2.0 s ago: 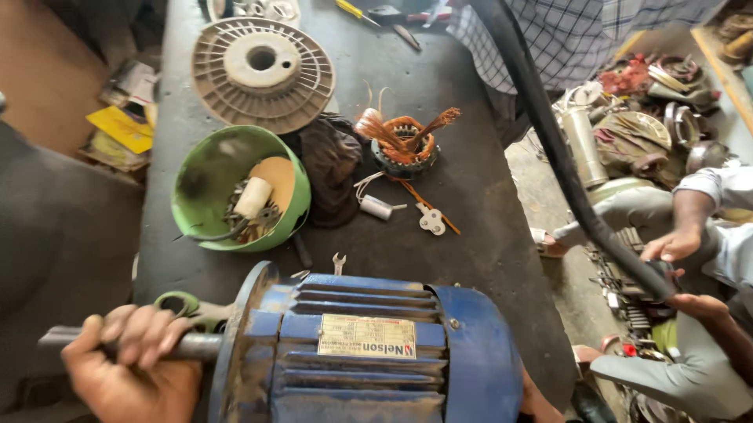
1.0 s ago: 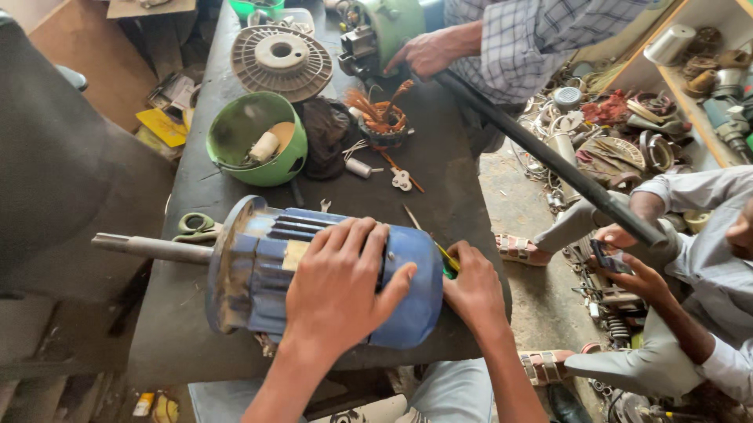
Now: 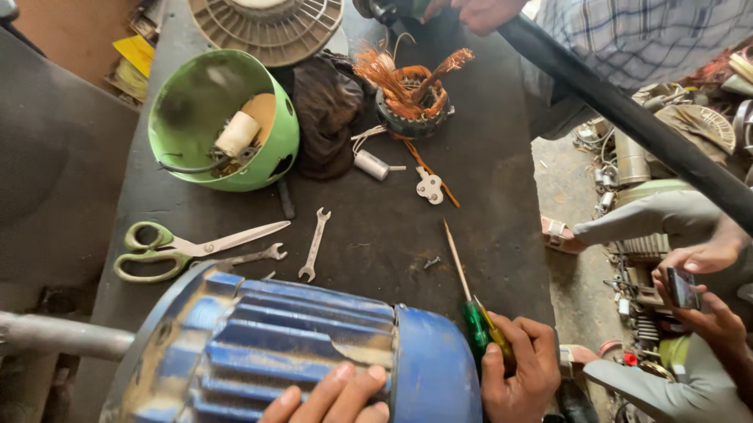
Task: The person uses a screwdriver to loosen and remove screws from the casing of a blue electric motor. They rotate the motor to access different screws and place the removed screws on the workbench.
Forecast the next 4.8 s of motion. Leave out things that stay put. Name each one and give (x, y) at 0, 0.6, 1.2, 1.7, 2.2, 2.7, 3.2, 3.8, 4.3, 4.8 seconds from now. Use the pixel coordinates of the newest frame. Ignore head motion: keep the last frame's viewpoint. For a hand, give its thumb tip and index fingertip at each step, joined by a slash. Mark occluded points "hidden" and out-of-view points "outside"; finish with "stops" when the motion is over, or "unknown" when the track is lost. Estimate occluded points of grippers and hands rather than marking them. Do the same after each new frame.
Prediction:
blue electric motor: (300, 370) (292, 399) (298, 398) (294, 402) (299, 386) (300, 377) (297, 364) (291, 364) (298, 382) (303, 388)
small yellow screwdriver: (495, 333) outside (496, 363) (478, 353) (459, 398) (454, 398) (444, 399) (409, 400) (419, 402) (425, 407)
left hand: (387, 403)/(376, 395) (433, 401)/(381, 339) (420, 400)/(381, 362) (415, 405)/(377, 371) (419, 401)/(381, 356) (415, 395)/(381, 344) (419, 398)/(378, 338) (420, 392)/(379, 335) (416, 402)/(383, 352) (420, 403)/(386, 356)
right hand: (494, 343)/(499, 315) outside (483, 378)/(534, 348) (465, 367)/(502, 329) outside/(475, 381) (546, 380)/(510, 360) (562, 393)/(520, 372) (532, 406)/(524, 418) (535, 394)/outside (509, 367)/(483, 386)

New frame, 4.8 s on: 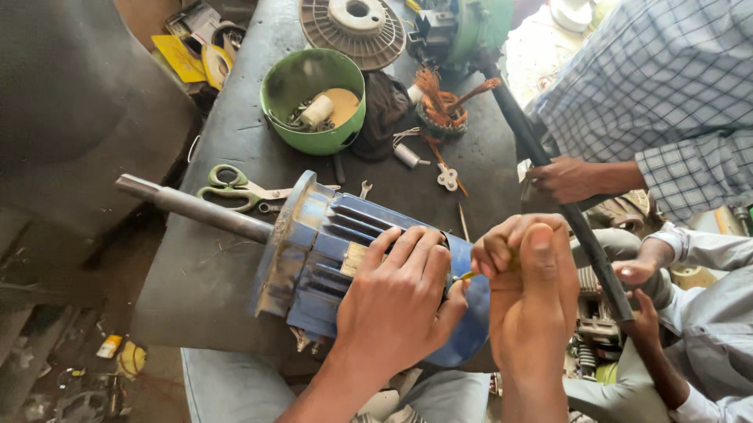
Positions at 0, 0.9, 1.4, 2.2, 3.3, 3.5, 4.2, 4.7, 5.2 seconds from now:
blue electric motor: (374, 273) (369, 252) (367, 279) (372, 278) (374, 272) (374, 268) (371, 243) (361, 251) (364, 250)
small yellow screwdriver: (476, 271) (445, 218) (439, 208) (405, 186) stops
large green-handled screwdriver: (464, 223) (464, 223) (464, 223) (661, 224) (608, 273) (562, 251) outside outside outside
small metal screw: (454, 278) (456, 284) (457, 288) (457, 288) (460, 281) (457, 271) (490, 369) outside (501, 421)
left hand: (462, 285)/(441, 253) (460, 281)/(440, 239) (458, 283)/(436, 249) (477, 292)/(441, 250) (463, 277)/(440, 243) (463, 280)/(439, 243) (459, 274)/(440, 247) (452, 269)/(430, 279) (454, 261)/(432, 262)
right hand: (546, 223)/(523, 247) (531, 259)/(531, 284) (442, 174)/(436, 166) (673, 274)/(732, 259) outside/(663, 265) outside/(669, 236) (588, 224)/(566, 235) (627, 258)/(611, 253) (611, 251)/(585, 256)

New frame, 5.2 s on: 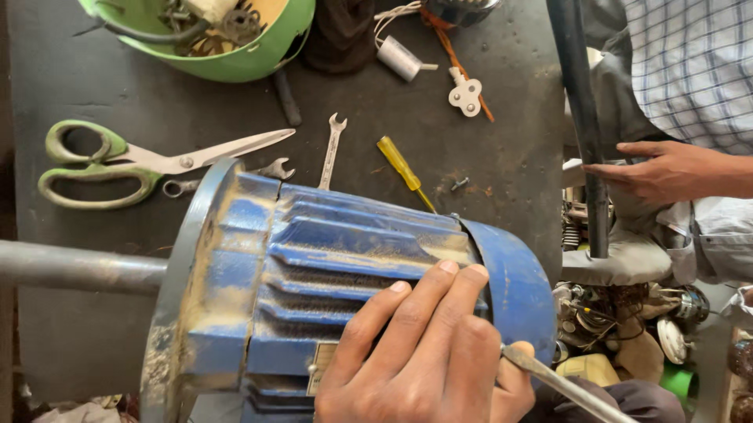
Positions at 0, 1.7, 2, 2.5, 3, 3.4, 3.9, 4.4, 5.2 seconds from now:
blue electric motor: (347, 323) (372, 312) (358, 324) (372, 368) (377, 362) (369, 350) (367, 368) (372, 348) (392, 330)
small yellow screwdriver: (406, 173) (406, 173) (406, 173) (406, 173) (406, 173) (406, 173) (406, 173) (406, 173) (403, 133)
large green-handled screwdriver: (582, 397) (605, 376) (683, 353) hidden hidden hidden outside (561, 183) (512, 211)
small metal screw: (504, 349) (532, 332) (495, 293) outside outside hidden hidden hidden hidden
left hand: (498, 339)/(462, 340) (495, 330)/(487, 296) (508, 352)/(487, 311) (514, 381)/(498, 335) (498, 366)/(510, 321) (499, 343)/(490, 319) (483, 331)/(478, 327) (461, 311)/(457, 312) (477, 331)/(488, 264)
right hand: (641, 168)/(607, 175) (610, 141)/(604, 148) (680, 82)/(647, 108) unknown

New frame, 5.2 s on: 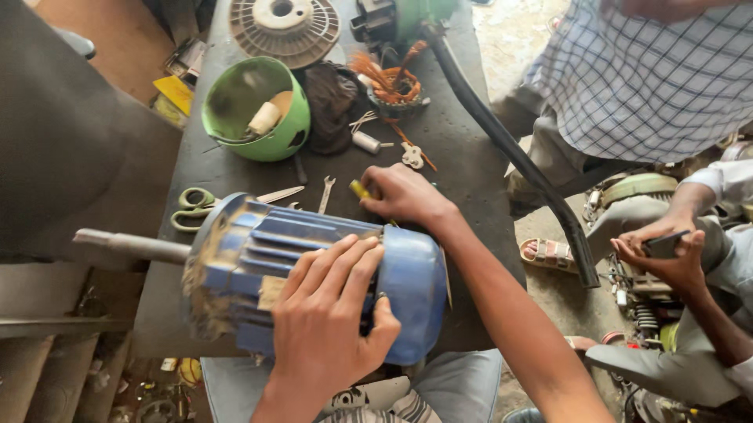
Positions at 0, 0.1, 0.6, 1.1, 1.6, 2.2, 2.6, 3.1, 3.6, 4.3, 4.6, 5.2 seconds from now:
small yellow screwdriver: (361, 192) (370, 169) (419, 280) (368, 303) (365, 290) (360, 295) (371, 274) (350, 292) (353, 285) (336, 299) (369, 278) (368, 283)
left hand: (381, 298)/(376, 245) (388, 299)/(378, 245) (403, 281)/(376, 239) (401, 282)/(377, 244) (401, 279)/(376, 244) (402, 277)/(378, 248) (403, 280)/(378, 248) (402, 280)/(377, 248) (402, 279)/(379, 247) (403, 282)/(381, 245) stops
right hand: (361, 202)/(366, 185) (373, 182)/(376, 166) (451, 243)/(494, 193) (423, 265)/(442, 218) (412, 253)/(441, 202) (421, 254)/(427, 210) (410, 236)/(435, 182) (409, 241)/(428, 197) (416, 236)/(426, 192) (410, 244)/(420, 196) (409, 215)/(438, 191) (411, 224)/(437, 190)

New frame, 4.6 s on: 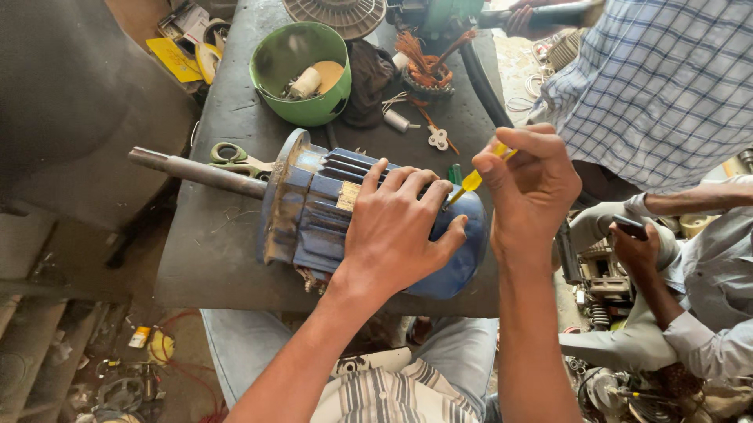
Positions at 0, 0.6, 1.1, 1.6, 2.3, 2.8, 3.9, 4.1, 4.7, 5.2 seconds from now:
blue electric motor: (372, 216) (370, 219) (369, 225) (370, 227) (372, 229) (376, 231) stops
small yellow screwdriver: (478, 175) (479, 176) (478, 173) (469, 169) (472, 172) (472, 173) (474, 173) (470, 175) (483, 174) (543, 213)
small metal screw: (444, 208) (446, 208) (448, 210) (446, 216) (450, 213) (452, 216) (453, 213) (453, 215) (457, 221) hidden
left hand: (462, 220)/(445, 188) (460, 221)/(445, 189) (458, 226)/(445, 188) (458, 228)/(450, 186) (459, 224)/(446, 201) (457, 227)/(447, 204) (450, 229)/(448, 204) (450, 230)/(449, 206) (452, 228)/(452, 209) (459, 221)/(444, 215)
right hand: (477, 156)/(502, 138) (484, 159)/(501, 138) (473, 165)/(498, 137) (462, 171)/(483, 128) (492, 166)/(493, 124) (498, 170)/(494, 124) (482, 173)/(487, 131) (495, 173)/(492, 125) (515, 164)/(519, 118) (554, 201)/(570, 167)

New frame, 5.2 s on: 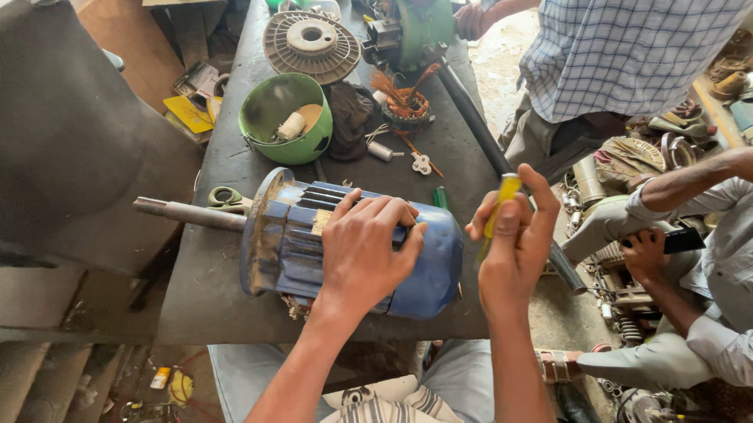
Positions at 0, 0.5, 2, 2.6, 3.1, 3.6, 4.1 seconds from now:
blue electric motor: (351, 244) (342, 246) (353, 252) (353, 259) (352, 261) (354, 247) (355, 239)
small yellow screwdriver: (498, 214) (445, 227) (440, 233) (449, 238) (455, 247) (453, 253) (441, 233)
left hand: (423, 230)/(409, 225) (378, 223)/(376, 205) (221, 189)/(245, 175) (252, 201)/(266, 201) (254, 204)/(267, 205) (253, 201)/(268, 198) (255, 199)/(268, 199)
right hand: (504, 202)/(517, 170) (412, 225)/(429, 217) (413, 226)/(426, 222) (413, 229)/(432, 228) (419, 237)/(436, 229) (426, 242)/(433, 230) (435, 242)/(424, 227)

